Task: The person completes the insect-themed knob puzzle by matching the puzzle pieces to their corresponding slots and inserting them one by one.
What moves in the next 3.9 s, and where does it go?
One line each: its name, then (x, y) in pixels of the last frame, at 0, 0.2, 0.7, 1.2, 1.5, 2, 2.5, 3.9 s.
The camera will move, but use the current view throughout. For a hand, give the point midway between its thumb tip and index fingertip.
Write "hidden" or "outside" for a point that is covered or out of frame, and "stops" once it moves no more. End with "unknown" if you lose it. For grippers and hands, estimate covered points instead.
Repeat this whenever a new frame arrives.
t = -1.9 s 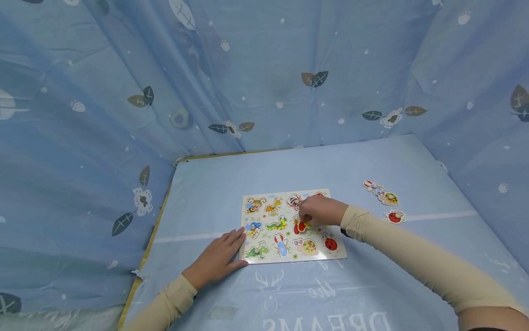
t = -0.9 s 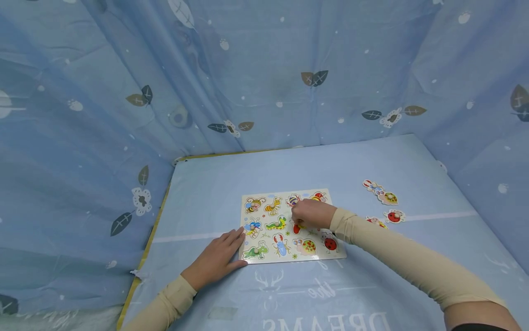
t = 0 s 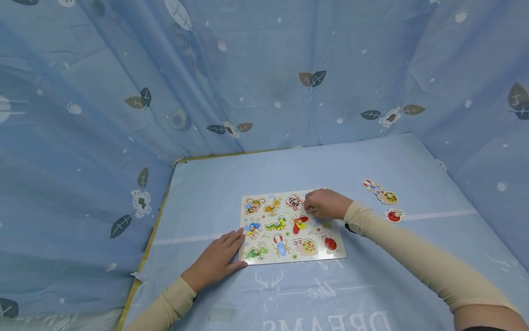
blue stag beetle puzzle piece: (371, 187) (371, 187) (369, 186) (368, 186) (365, 184) (330, 196) (296, 230) (283, 248)
right hand: (308, 214) (324, 201) (367, 187) (370, 189) (366, 187) (329, 198) (294, 228) (274, 249)

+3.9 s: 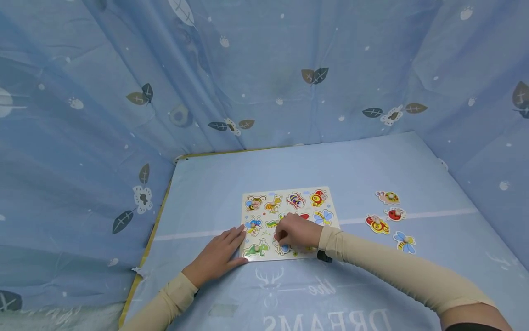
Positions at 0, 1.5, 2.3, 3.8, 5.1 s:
yellow snail puzzle piece: (388, 197) (388, 197) (388, 199) (320, 225) (305, 244)
right hand: (275, 246) (309, 215) (377, 195) (319, 226) (305, 246)

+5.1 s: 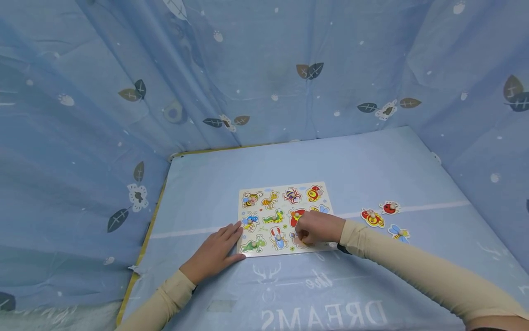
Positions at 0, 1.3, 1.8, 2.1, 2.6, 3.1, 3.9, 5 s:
red and yellow bee puzzle piece: (373, 218) (373, 218) (373, 218) (373, 219) (372, 219) (345, 210) (314, 195) (313, 194)
right hand: (302, 241) (325, 220) (363, 217) (371, 220) (370, 221) (343, 210) (312, 195) (310, 196)

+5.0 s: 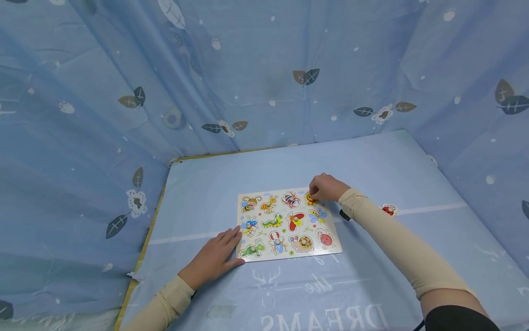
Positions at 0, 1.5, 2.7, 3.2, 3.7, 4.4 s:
red ladybug puzzle piece: (388, 211) (388, 211) (373, 211) (337, 226) (326, 238) (326, 239)
right hand: (309, 199) (377, 210) (372, 213) (337, 226) (324, 238) (321, 241)

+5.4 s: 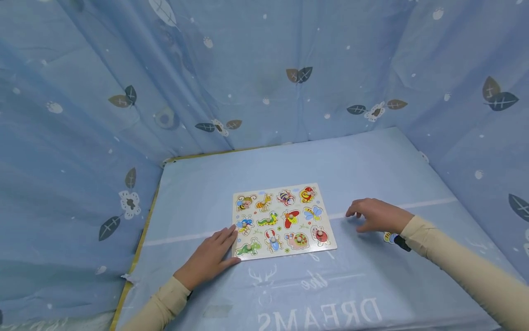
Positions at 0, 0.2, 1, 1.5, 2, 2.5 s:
blue-winged dragonfly puzzle piece: (389, 237) (389, 237) (390, 237) (372, 229) (327, 214) (311, 214)
right hand: (350, 226) (365, 228) (392, 236) (374, 229) (329, 216) (310, 215)

